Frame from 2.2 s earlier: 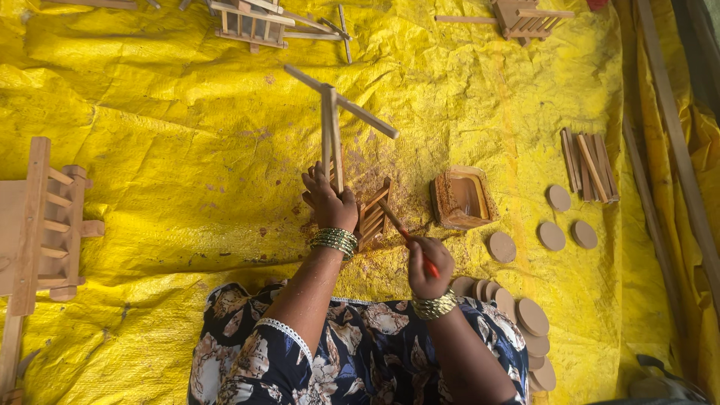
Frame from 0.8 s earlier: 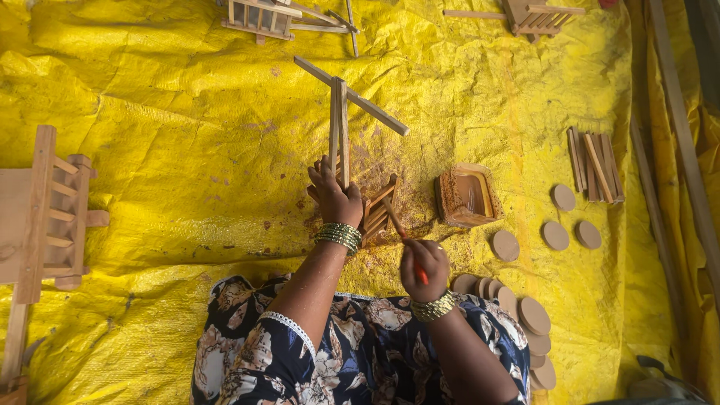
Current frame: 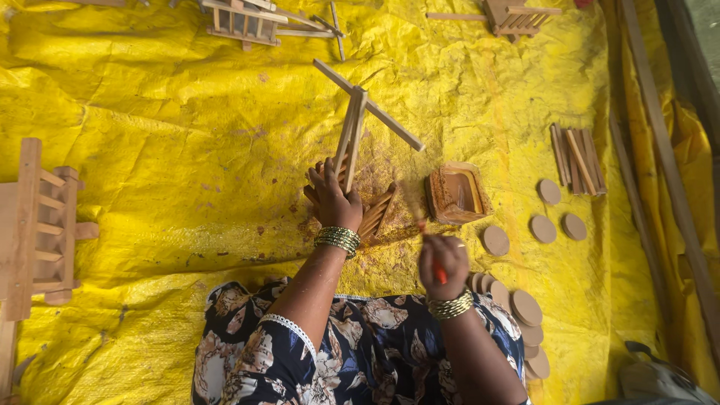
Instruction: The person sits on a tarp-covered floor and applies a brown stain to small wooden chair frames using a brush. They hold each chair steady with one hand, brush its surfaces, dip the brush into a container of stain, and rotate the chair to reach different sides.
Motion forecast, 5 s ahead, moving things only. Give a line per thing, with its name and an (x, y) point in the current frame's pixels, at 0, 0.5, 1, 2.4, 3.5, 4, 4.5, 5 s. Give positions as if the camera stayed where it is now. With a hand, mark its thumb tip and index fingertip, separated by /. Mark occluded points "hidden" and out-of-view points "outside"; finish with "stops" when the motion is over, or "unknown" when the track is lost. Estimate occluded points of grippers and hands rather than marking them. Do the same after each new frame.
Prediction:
stained wooden frame with long T-shaped pole: (353, 198) (359, 199) (364, 199) (350, 205) (342, 198) (344, 196) (314, 175) (298, 176)
paintbrush with orange-red handle: (428, 239) (415, 231) (434, 233) (478, 217) (478, 217) (480, 223) (487, 216) (466, 217)
left hand: (354, 191)/(328, 159) (366, 195)/(345, 158) (377, 198)/(361, 161) (367, 235)/(331, 168) (347, 210)/(293, 178) (341, 194)/(314, 191) (310, 177)/(258, 186) (298, 186)/(247, 187)
right hand: (428, 237)/(426, 234) (416, 243)/(416, 234) (440, 243)/(439, 234) (492, 208)/(487, 209) (494, 210)/(486, 214) (489, 213)/(482, 215) (506, 227)/(497, 228) (473, 216)/(471, 213)

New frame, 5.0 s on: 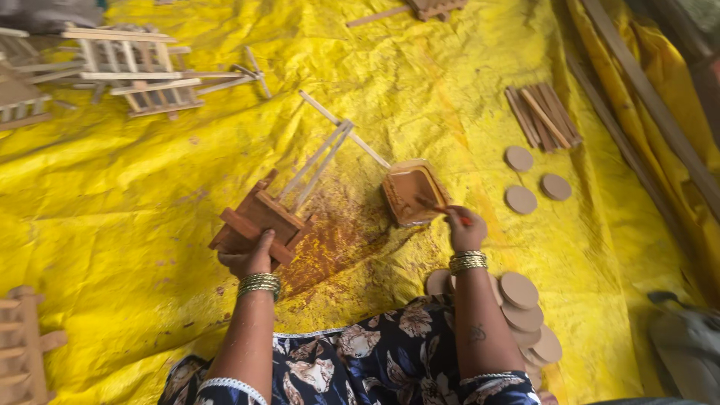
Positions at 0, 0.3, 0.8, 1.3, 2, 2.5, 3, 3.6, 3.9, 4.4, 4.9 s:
stained wooden frame with long T-shaped pole: (268, 218) (266, 218) (271, 218) (274, 220) stops
paintbrush with orange-red handle: (443, 210) (443, 219) (461, 210) (449, 209) (355, 233) (338, 247) (339, 238) (346, 244) (344, 247) (358, 226) (341, 254)
left hand: (269, 228)/(223, 242) (266, 228)/(219, 244) (272, 229)/(225, 239) (277, 228)/(228, 240) (282, 229)/(232, 241) (276, 226)/(233, 253) (280, 224)/(240, 251) (284, 226)/(241, 250) (280, 223)/(239, 247) (281, 225)/(239, 252) (280, 224)/(238, 254)
right hand: (449, 207)/(447, 204) (450, 221)/(446, 217) (470, 211)/(465, 208) (464, 205)/(454, 208) (366, 240)/(363, 235) (347, 260)/(344, 252) (342, 256)/(338, 244) (350, 257)/(345, 249) (348, 259)/(346, 250) (366, 243)/(363, 234) (350, 266)/(346, 257)

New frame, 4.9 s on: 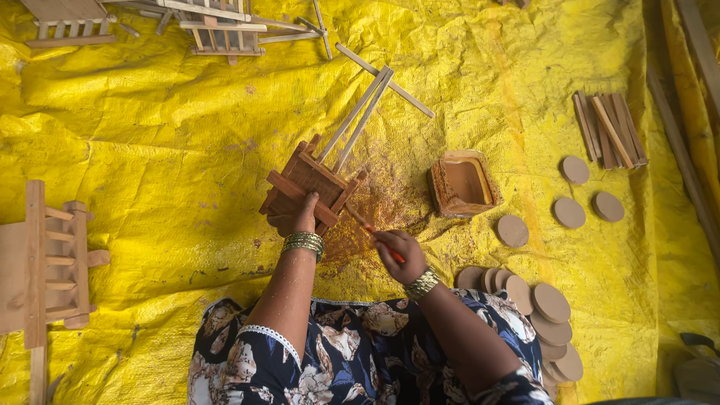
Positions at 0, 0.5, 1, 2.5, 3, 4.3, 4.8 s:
paintbrush with orange-red handle: (371, 231) (370, 233) (366, 228) (362, 236) (352, 243) (360, 232) (354, 242)
right hand: (378, 245)/(375, 235) (377, 242)/(375, 231) (369, 239)/(368, 229) (366, 255)/(364, 242) (357, 254)/(355, 244) (363, 241)/(359, 232) (357, 252)/(354, 243)

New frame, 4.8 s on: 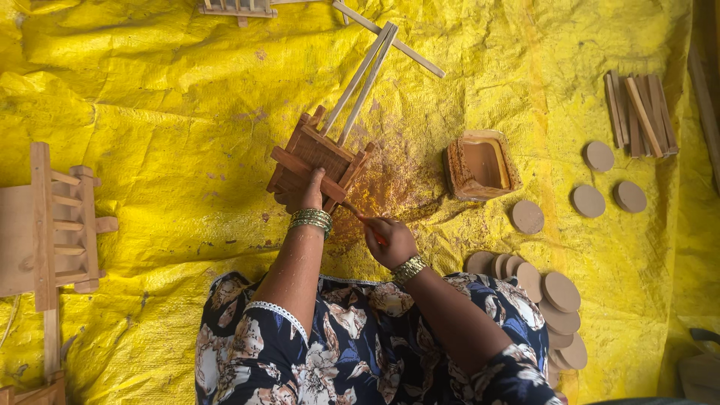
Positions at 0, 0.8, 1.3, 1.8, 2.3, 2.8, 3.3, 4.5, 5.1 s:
stained wooden frame with long T-shaped pole: (319, 155) (319, 155) (303, 150) (300, 150) (308, 150) (309, 158) (317, 163) (316, 164) (287, 164)
paintbrush with orange-red handle: (362, 220) (368, 214) (373, 218) (392, 210) (416, 208) (401, 218) (391, 232) (426, 223) (378, 235)
left hand: (321, 166)/(278, 190) (317, 156)/(283, 178) (290, 158)/(296, 157) (285, 164)/(301, 166) (293, 165)/(301, 167) (300, 170)/(290, 176) (312, 174)/(300, 176) (289, 179)/(308, 176) (269, 179)/(301, 168)
right hand: (365, 231)/(363, 222) (369, 225)/(367, 213) (372, 229)/(373, 216) (395, 219)/(394, 207) (416, 216)/(412, 205) (409, 224)/(404, 216) (401, 241)/(394, 233) (431, 228)/(424, 227) (384, 257)/(380, 256)

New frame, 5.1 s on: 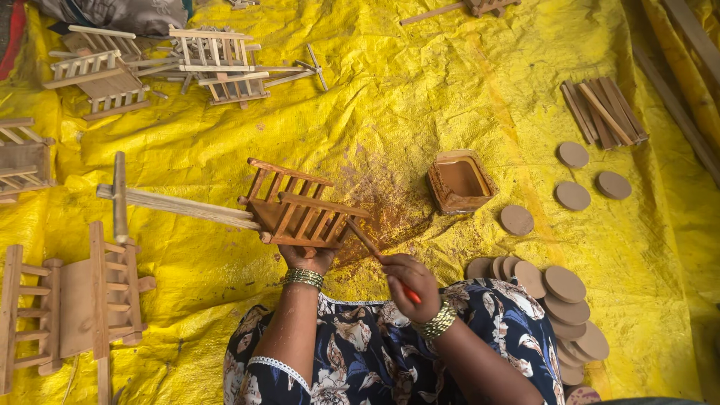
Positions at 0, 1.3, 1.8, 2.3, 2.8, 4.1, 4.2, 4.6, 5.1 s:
stained wooden frame with long T-shaped pole: (295, 211) (301, 218) (302, 218) (308, 215) (318, 209) (338, 208) (340, 208) (341, 208) (333, 206)
paintbrush with orange-red handle: (380, 258) (370, 267) (376, 273) (387, 270) (376, 275) (409, 234) (420, 231) (413, 236) (413, 235)
left hand: (280, 227)/(307, 213) (296, 219)/(321, 205) (291, 221)/(309, 203) (297, 224)/(314, 210) (298, 218)/(319, 212) (329, 222)/(307, 223) (331, 223)/(307, 224) (331, 221)/(304, 223) (326, 220)/(298, 226)
right hand: (389, 277)/(385, 277) (396, 275)/(384, 271) (409, 278)/(396, 278) (403, 286)/(394, 287) (388, 286)/(384, 287) (414, 255)/(411, 247) (422, 248)/(421, 241) (415, 254)/(412, 246) (416, 256)/(413, 247)

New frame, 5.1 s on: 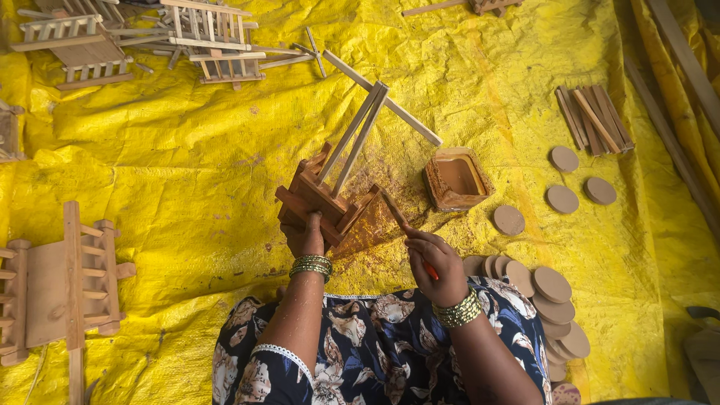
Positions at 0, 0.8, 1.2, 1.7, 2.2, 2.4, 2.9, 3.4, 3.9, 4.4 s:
stained wooden frame with long T-shaped pole: (324, 197) (324, 202) (318, 202) (316, 205) (316, 205) (314, 204) (322, 206) (341, 231) (336, 221) (334, 221)
paintbrush with orange-red handle: (408, 231) (389, 235) (383, 241) (383, 241) (373, 258) (381, 248) (440, 235) (409, 227) (440, 224) (462, 203)
left hand: (317, 211)/(287, 216) (315, 210)/(305, 208) (306, 211)/(317, 214) (299, 211)/(311, 207) (293, 209)/(305, 207) (290, 215)/(309, 210) (297, 212)/(310, 212) (317, 208)/(332, 202) (312, 230)/(309, 207) (312, 217)/(321, 216)
right hand: (411, 252)/(408, 242) (389, 254)/(386, 247) (395, 254)/(391, 251) (400, 254)/(394, 255) (389, 266)/(384, 267) (397, 261)/(392, 258) (459, 244)/(453, 245) (410, 233)/(405, 229) (432, 221)/(430, 214) (465, 206)/(468, 204)

